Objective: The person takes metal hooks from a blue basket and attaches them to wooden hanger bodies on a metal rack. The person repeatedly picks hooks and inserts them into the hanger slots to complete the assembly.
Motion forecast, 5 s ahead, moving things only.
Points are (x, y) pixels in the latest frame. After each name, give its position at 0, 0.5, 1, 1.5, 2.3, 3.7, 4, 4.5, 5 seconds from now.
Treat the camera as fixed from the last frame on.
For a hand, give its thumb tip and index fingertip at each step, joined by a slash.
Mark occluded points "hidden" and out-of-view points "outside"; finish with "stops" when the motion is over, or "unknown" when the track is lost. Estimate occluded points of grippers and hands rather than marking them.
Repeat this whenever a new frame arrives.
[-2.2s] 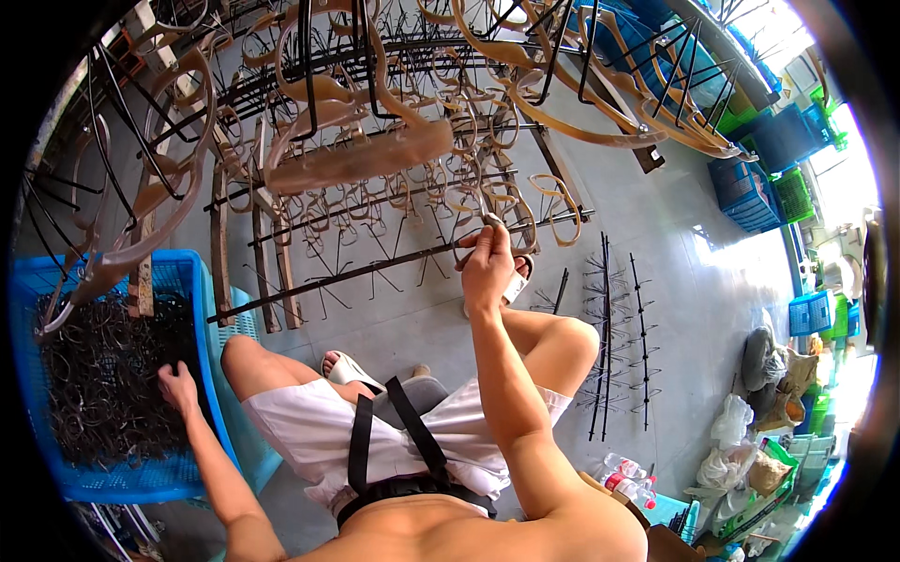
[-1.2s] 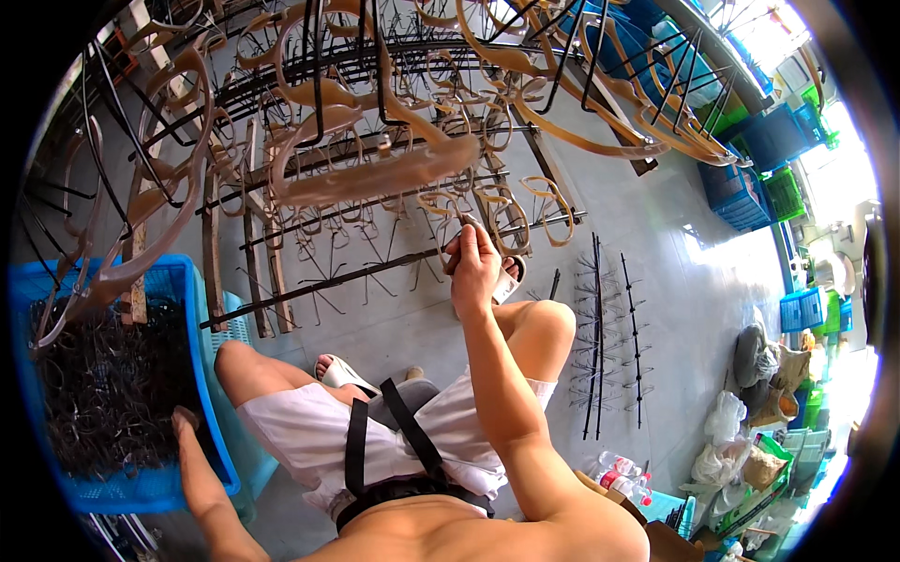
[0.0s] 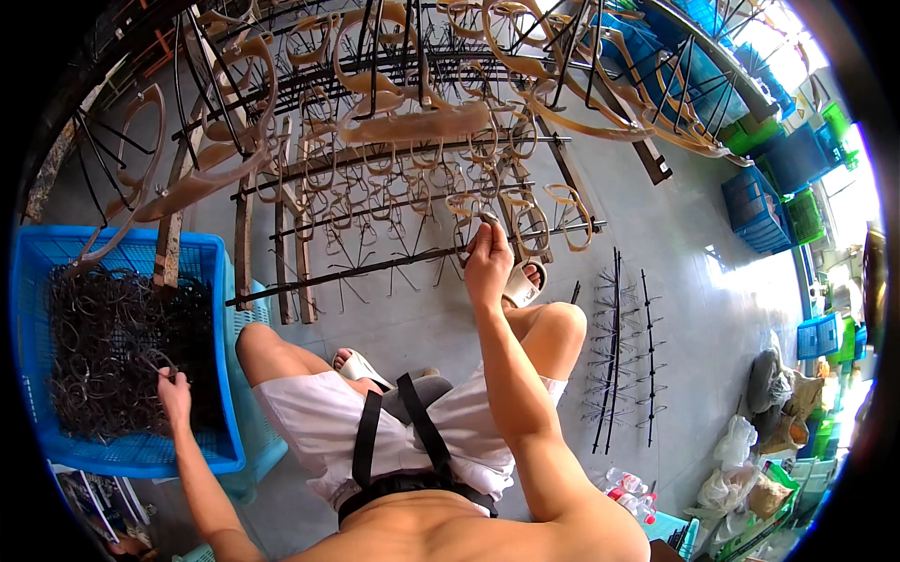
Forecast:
translucent brown eyeglass frame: hidden (179, 385) (192, 388) (185, 378) (434, 239) (409, 246) (417, 242) (409, 246) (409, 246)
translucent brown eyeglass frame: hidden hidden hidden hidden (268, 363) (301, 354) (306, 363) (360, 279) (371, 249)
left hand: (177, 372)/(175, 369) (193, 383)/(188, 380) (198, 398)/(190, 392) (176, 396)/(172, 386) (276, 385)/(274, 358) (299, 373)/(299, 357) (304, 377)/(306, 359) (256, 334)/(256, 318) (207, 355)/(199, 359)
right hand: (484, 226)/(475, 240) (492, 227)/(483, 240) (492, 222)/(485, 234) (439, 255)/(465, 233) (449, 245)/(441, 255) (417, 241)/(414, 248) (422, 243)/(428, 245) (381, 284)/(374, 282) (389, 240)/(387, 245)

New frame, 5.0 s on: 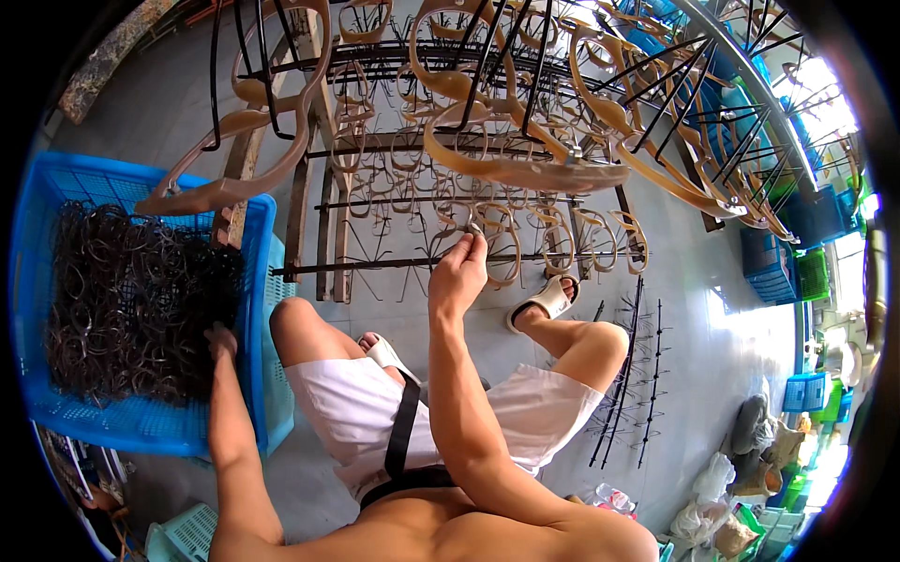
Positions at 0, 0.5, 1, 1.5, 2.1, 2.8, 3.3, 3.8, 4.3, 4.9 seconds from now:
translucent brown eyeglass frame: (453, 242) (452, 243) (440, 246) stops
translucent brown eyeglass frame: hidden hidden hidden hidden (207, 339) (227, 357) (311, 350) (345, 386) (343, 281) (382, 250)
translucent brown eyeglass frame: hidden hidden hidden hidden hidden hidden hidden (321, 366) (298, 315) (320, 262)
left hand: (223, 320)/(212, 323) (228, 336)/(220, 334) (227, 339)/(225, 337) (221, 340)/(221, 344) (214, 345)/(212, 341) (221, 384)/(230, 377) (293, 381)/(282, 367) (328, 381)/(345, 384) (338, 310)/(344, 311) (347, 266)/(348, 257)
right hand: (470, 236)/(463, 240) (465, 241)/(458, 247) (461, 244)/(448, 260) (443, 249)/(437, 262) (452, 241)/(442, 250) (283, 320)/(282, 354) (349, 321)/(322, 341) (365, 338)/(351, 320) (365, 306)/(364, 294) (397, 253)/(389, 255)

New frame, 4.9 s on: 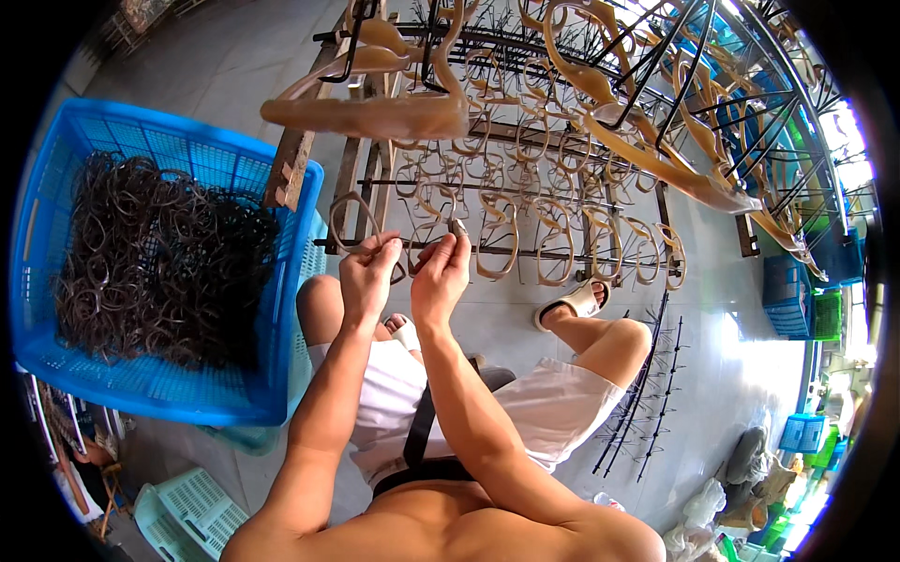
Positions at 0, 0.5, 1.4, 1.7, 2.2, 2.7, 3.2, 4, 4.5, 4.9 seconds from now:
black metal rod with wire prongs: (503, 250) (503, 250) (503, 250) (503, 250) (503, 250) (520, 251) (574, 263) (554, 253) stops
translucent brown eyeglass frame: (672, 257) (672, 257) (672, 257) (672, 257) (672, 257) (667, 296) (670, 298) hidden hidden hidden
translucent brown eyeglass frame: (641, 251) (641, 251) (641, 251) (641, 251) (641, 251) (632, 292) (639, 297) hidden hidden hidden
translucent brown eyeglass frame: (602, 246) (602, 246) (602, 246) (602, 246) (602, 246) (581, 291) (529, 265) stops
translucent brown eyeglass frame: (553, 243) (553, 243) (553, 243) (553, 243) (553, 243) (518, 284) (492, 265) stops
translucent brown eyeglass frame: (496, 237) (496, 237) (496, 237) (496, 237) (496, 237) (476, 283) (481, 261) stops
translucent brown eyeglass frame: (433, 232) (430, 233) (412, 233) (419, 234) (415, 247) (407, 280) (431, 259) stops
translucent brown eyeglass frame: (366, 236) (364, 238) (368, 249) (363, 253) (400, 387) (546, 364) (572, 378) (672, 271) (663, 260) (664, 258)
left hand: (394, 244)/(395, 235) (396, 240)/(398, 236) (391, 239)/(397, 249) (379, 238)/(389, 250) (407, 396)/(404, 378) (363, 239)/(391, 242) (538, 357)/(524, 364) (348, 233)/(329, 234) (331, 227)/(333, 227) (339, 234)/(339, 234)
right hand: (448, 236)/(438, 238) (443, 239)/(430, 247) (420, 240)/(427, 226) (426, 244)/(438, 224) (432, 374)/(422, 358) (565, 367)/(555, 360) (581, 339)/(579, 309) (676, 271)/(673, 268) (666, 269)/(664, 258) (666, 268)/(661, 255)

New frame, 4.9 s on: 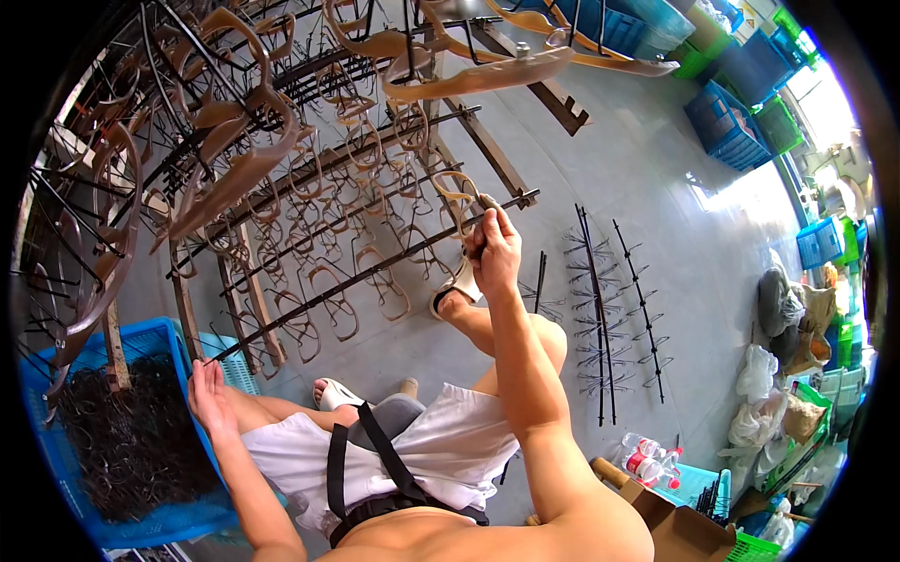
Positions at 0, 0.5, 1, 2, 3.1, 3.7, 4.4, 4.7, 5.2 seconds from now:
black metal rod with wire prongs: (380, 267) (374, 271) (373, 268) (360, 274) stops
translucent brown eyeglass frame: hidden hidden hidden hidden hidden (190, 434) (442, 233) (418, 231) (415, 231)
translucent brown eyeglass frame: hidden hidden hidden hidden hidden (198, 460) (324, 418) (335, 424) (342, 418)
left hand: (194, 365)/(200, 361) (195, 364)/(203, 361) (196, 364)/(204, 360) (204, 359)/(211, 355) (203, 391)/(202, 381) (188, 460)/(204, 468) (325, 454)/(334, 432) (334, 456)/(332, 441) (339, 448)/(347, 425)
right hand: (491, 212)/(478, 201) (487, 213)/(476, 206) (486, 211)/(477, 205) (494, 200)/(490, 201) (302, 392)/(287, 370) (206, 439)/(179, 405) (463, 246)/(454, 243) (451, 237)/(437, 241) (442, 239)/(433, 234)

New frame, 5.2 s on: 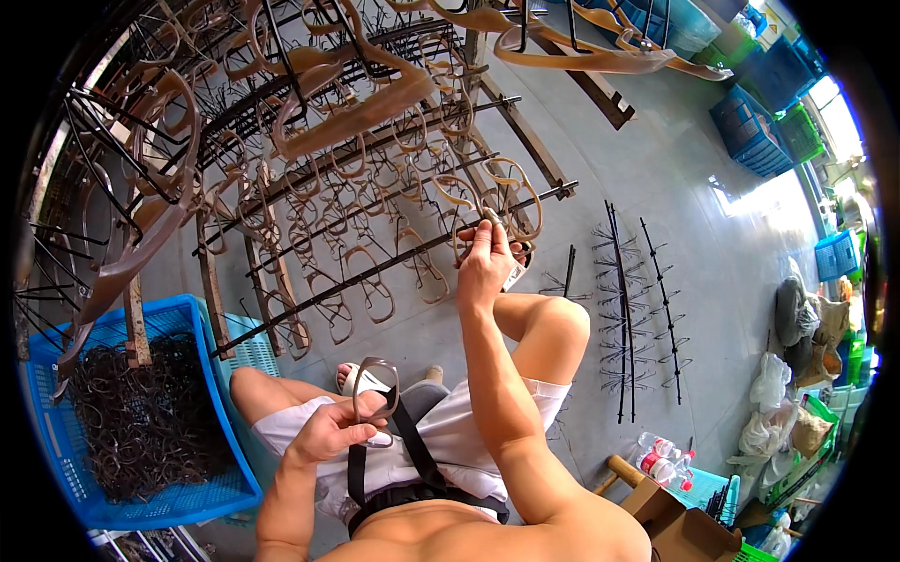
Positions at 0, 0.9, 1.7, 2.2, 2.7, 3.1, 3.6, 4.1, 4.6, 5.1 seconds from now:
translucent brown eyeglass frame: (374, 402) (371, 402) (358, 386) (378, 370) (403, 241) (402, 241) (399, 242) (390, 246) (386, 248) (400, 242)
left hand: (369, 432)/(379, 409) (369, 429)/(374, 415) (354, 411)/(369, 404) (290, 372)/(304, 370) (225, 421)/(214, 427) (234, 434)/(226, 433) (224, 439)/(220, 430) (203, 422)/(197, 415) (202, 421)/(203, 428) (174, 419)/(181, 417)
right hand: (485, 224)/(476, 218) (490, 218)/(480, 213) (484, 217)/(474, 214) (383, 362)/(380, 364) (437, 235)/(427, 248) (431, 235)/(421, 243) (429, 237)/(418, 247) (411, 249)/(407, 263) (409, 244)/(400, 257) (421, 233)/(415, 250)

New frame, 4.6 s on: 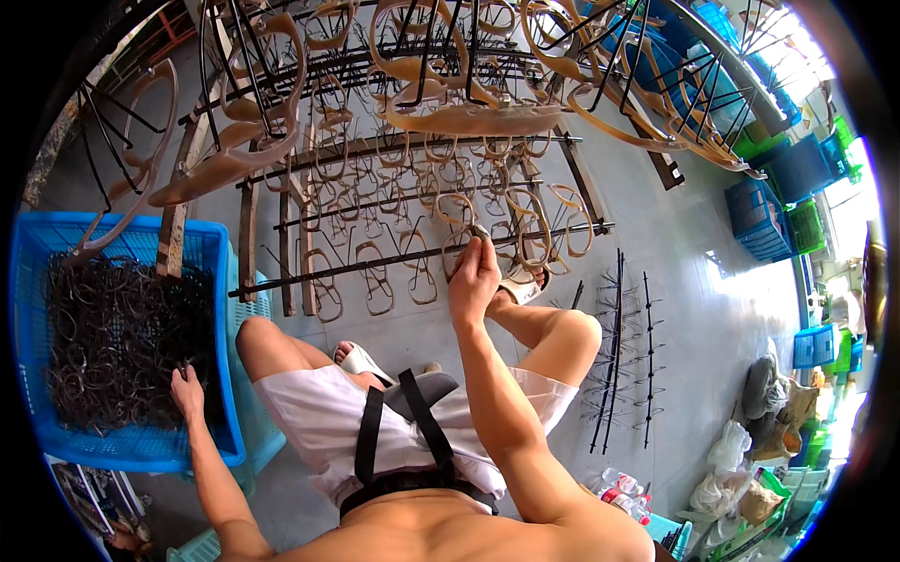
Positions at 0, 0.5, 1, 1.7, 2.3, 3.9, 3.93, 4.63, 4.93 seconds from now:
translucent brown eyeglass frame: hidden (178, 355) (219, 382) (347, 306) (420, 244) (403, 243) stops
translucent brown eyeglass frame: hidden hidden hidden (320, 360) (283, 364) (278, 353) (278, 355) (341, 331) (331, 300)
translucent brown eyeglass frame: hidden hidden hidden (307, 371) (263, 366) (274, 395) (274, 397) (305, 358) (306, 345)
left hand: (187, 365)/(185, 372) (161, 354)/(167, 355) (190, 375)/(195, 372) (313, 368)/(316, 361) (266, 367)/(266, 359) (252, 385)/(259, 377) (251, 386)/(261, 378) (348, 405)/(353, 393) (353, 388)/(352, 366)
right hand: (477, 237)/(464, 246) (489, 230)/(478, 244) (336, 322)/(344, 280) (353, 335)/(364, 302) (441, 242)/(429, 251) (416, 244)/(413, 258) (418, 243)/(414, 256) (355, 345)/(359, 331) (364, 324)/(361, 304)

